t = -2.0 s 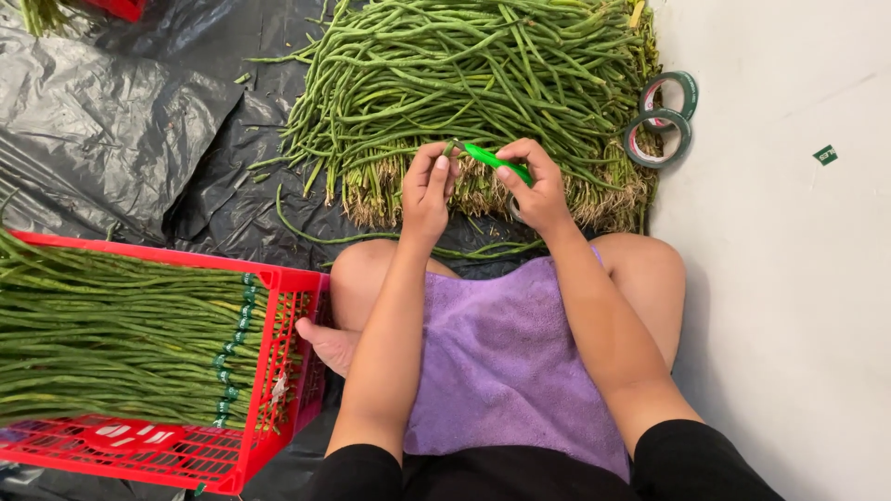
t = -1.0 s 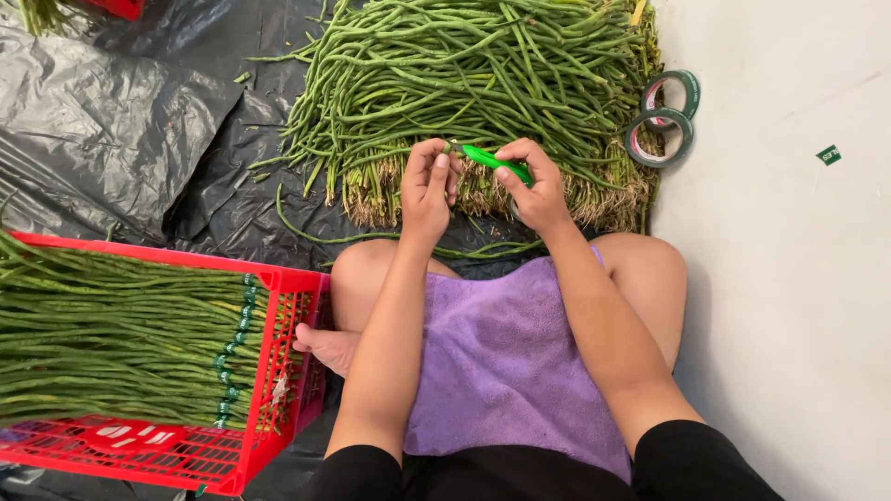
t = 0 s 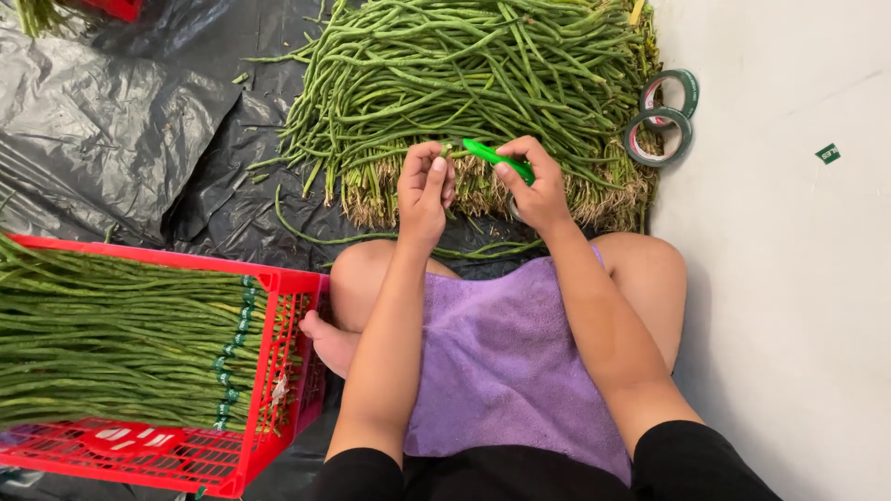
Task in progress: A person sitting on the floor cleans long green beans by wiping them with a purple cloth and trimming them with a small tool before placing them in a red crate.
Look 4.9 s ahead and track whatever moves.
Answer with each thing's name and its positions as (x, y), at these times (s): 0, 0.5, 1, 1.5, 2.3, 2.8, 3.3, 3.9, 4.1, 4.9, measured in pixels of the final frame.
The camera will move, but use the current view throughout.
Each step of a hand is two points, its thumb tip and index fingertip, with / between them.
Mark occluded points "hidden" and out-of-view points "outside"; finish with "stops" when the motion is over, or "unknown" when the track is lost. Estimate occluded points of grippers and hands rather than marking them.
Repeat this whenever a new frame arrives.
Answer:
green utility knife: (496, 159) (498, 154) (512, 154) (504, 160) (502, 161) (506, 163) (515, 170) stops
short green bean piece: (444, 154) (438, 154) (445, 155) (453, 164) (456, 171) (455, 169) (474, 171) (479, 176) (476, 176) (486, 164)
left hand: (437, 161)/(444, 152) (431, 157)/(438, 150) (441, 160)/(446, 152) (452, 167)/(459, 158) (455, 172)/(465, 161) (457, 166)/(464, 150) (465, 178)/(480, 166) (473, 180)/(484, 175) (473, 180)/(482, 177) (475, 174)/(478, 165)
right hand: (498, 165)/(498, 156) (506, 165)/(510, 151) (527, 166)/(528, 165) (525, 169)/(525, 168) (515, 174)/(520, 169) (505, 174)/(513, 167) (492, 174)/(494, 150) (484, 187)/(481, 163) (486, 186)/(482, 168) (507, 150)/(503, 159)

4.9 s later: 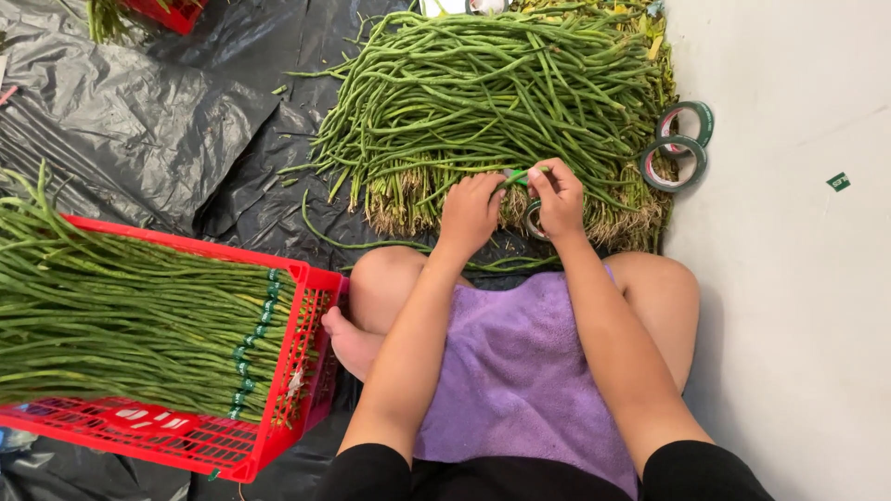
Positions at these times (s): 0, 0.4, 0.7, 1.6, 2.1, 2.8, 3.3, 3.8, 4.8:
purple cloth: (519, 374) (519, 374) (519, 374) (520, 402) (528, 432) (511, 362) (513, 350) (501, 387) (468, 424)
short green bean piece: (512, 180) (470, 157) (430, 158) (448, 153) (453, 154) (519, 186) (525, 228) (499, 242) (444, 230)
left hand: (502, 188)/(504, 180) (476, 173)/(476, 163) (444, 170)/(441, 161) (453, 175)/(449, 164) (455, 178)/(451, 164) (513, 203)/(518, 199) (526, 229)/(522, 228) (501, 236)/(498, 232) (450, 227)/(449, 235)
right hand: (532, 168)/(528, 176) (529, 178)/(534, 176) (517, 238)/(539, 223) (560, 332)/(577, 303) (593, 317)/(611, 327) (538, 219)/(537, 208) (551, 221)/(544, 210) (522, 258)/(521, 221) (467, 269)/(463, 249)

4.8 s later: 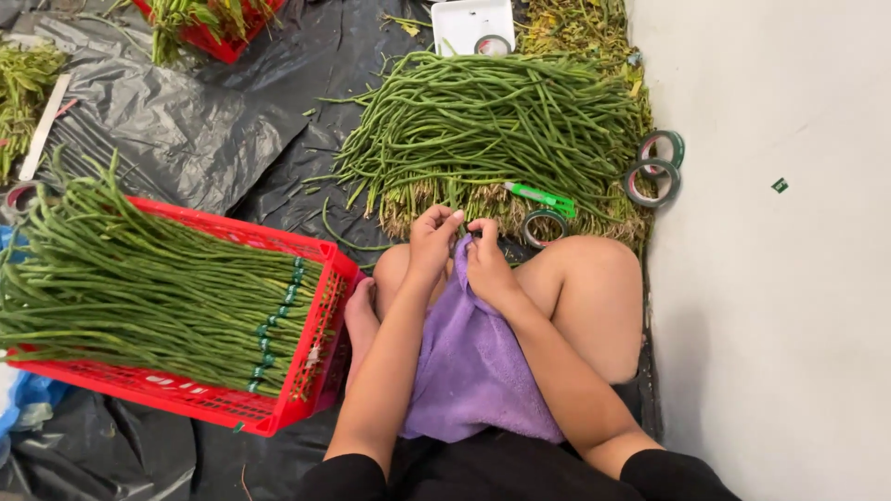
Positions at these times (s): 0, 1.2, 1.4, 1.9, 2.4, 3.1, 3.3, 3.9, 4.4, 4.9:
purple cloth: (471, 355) (488, 318) (488, 317) (489, 320) (490, 312) (485, 318) stops
short green bean piece: (454, 216) (497, 200) (497, 199) (498, 197) (505, 199) (512, 195) (511, 196) (501, 205) (494, 209) (489, 212)
left hand: (459, 213)/(458, 220) (496, 200)/(497, 200) (493, 199)/(491, 200) (486, 215)/(492, 202) (491, 228)/(487, 226) (490, 214)/(489, 211) (491, 218)/(489, 214) (487, 226)/(485, 202) (473, 233)/(483, 208) (472, 235)/(479, 207)
right hand: (472, 246)/(470, 228) (497, 217)/(504, 200) (497, 217)/(506, 207) (500, 216)/(511, 214) (501, 208)/(518, 210) (485, 205)/(510, 210) (490, 207)/(494, 235) (488, 208)/(486, 214) (483, 213)/(511, 188) (482, 212)/(513, 181)

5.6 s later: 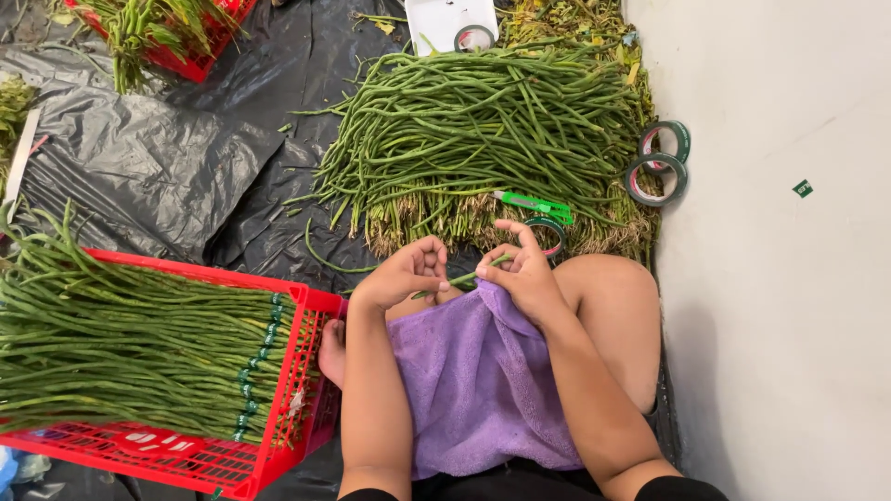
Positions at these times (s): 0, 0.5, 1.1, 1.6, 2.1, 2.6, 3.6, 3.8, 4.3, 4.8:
purple cloth: (480, 379) (481, 376) (489, 379) (489, 377) (488, 376) (486, 371) (496, 358) (490, 363) (489, 362) (486, 375)
short green bean piece: (461, 280) (463, 264) (484, 275) (470, 273) (459, 269) (453, 260) (466, 243) (469, 257) (460, 241) (474, 263)
left hand: (447, 288)/(445, 263) (444, 270)/(438, 247) (481, 292)/(490, 250) (471, 280)/(472, 271) (462, 281)/(458, 275) (459, 270)/(452, 267) (470, 270)/(465, 245) (469, 268)/(470, 248) (454, 253)/(459, 238) (472, 266)/(474, 251)
right hand: (478, 275)/(498, 223) (493, 264)/(510, 224) (496, 261)/(515, 230) (502, 251)/(507, 233) (483, 279)/(472, 279) (468, 317)/(471, 256) (514, 252)/(495, 249) (507, 252)/(489, 251) (483, 277)/(485, 265) (502, 294)/(491, 291)

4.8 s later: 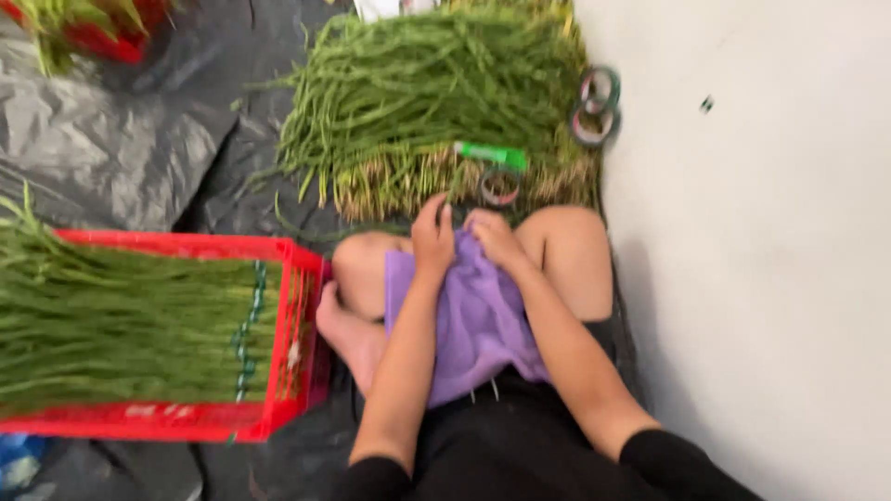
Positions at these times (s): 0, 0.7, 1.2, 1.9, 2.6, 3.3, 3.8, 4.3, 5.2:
purple cloth: (471, 317) (485, 299) (482, 304) (493, 310) (491, 328) stops
short green bean piece: (448, 206) (464, 203) (482, 227) (423, 229) (474, 219) hidden hidden hidden hidden
small bunch of green bean pieces: hidden hidden hidden (486, 221) (486, 221) (462, 201) (458, 192) (472, 202) hidden
left hand: (447, 208)/(447, 196) (462, 223)/(459, 221) (483, 239)/(487, 239) (420, 235)/(424, 229) (464, 234)/(460, 222) (441, 219)/(441, 213) (434, 213)/(440, 205) (464, 225)/(460, 209) (469, 244)/(465, 243)
right hand: (476, 234)/(466, 234) (498, 208)/(493, 197) (490, 221)/(493, 214) (535, 231)/(529, 221) (487, 293)/(485, 286) (490, 205)/(489, 181) (487, 198)/(485, 184) (484, 209)/(489, 196) (462, 218)/(460, 216)

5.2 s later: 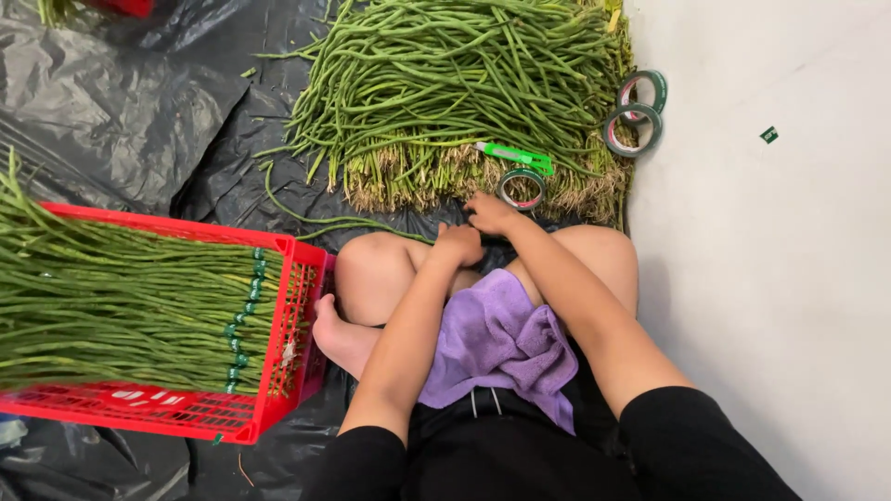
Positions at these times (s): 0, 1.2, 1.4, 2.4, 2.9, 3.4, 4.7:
long green bean: (425, 143) (425, 143) (425, 143) (425, 143) (425, 143) (425, 143) (362, 165)
left hand: (474, 249)/(469, 245) (476, 244)/(471, 233) (475, 236)/(468, 219) (400, 170)/(397, 174) (389, 157)/(387, 146) (399, 164)/(381, 162) (352, 162)/(359, 154)
right hand: (469, 216)/(467, 212) (482, 225)/(479, 218) (481, 229)/(479, 223) (481, 186)/(480, 176) (476, 193)/(469, 164) (474, 185)/(469, 165) (458, 195)/(457, 183)

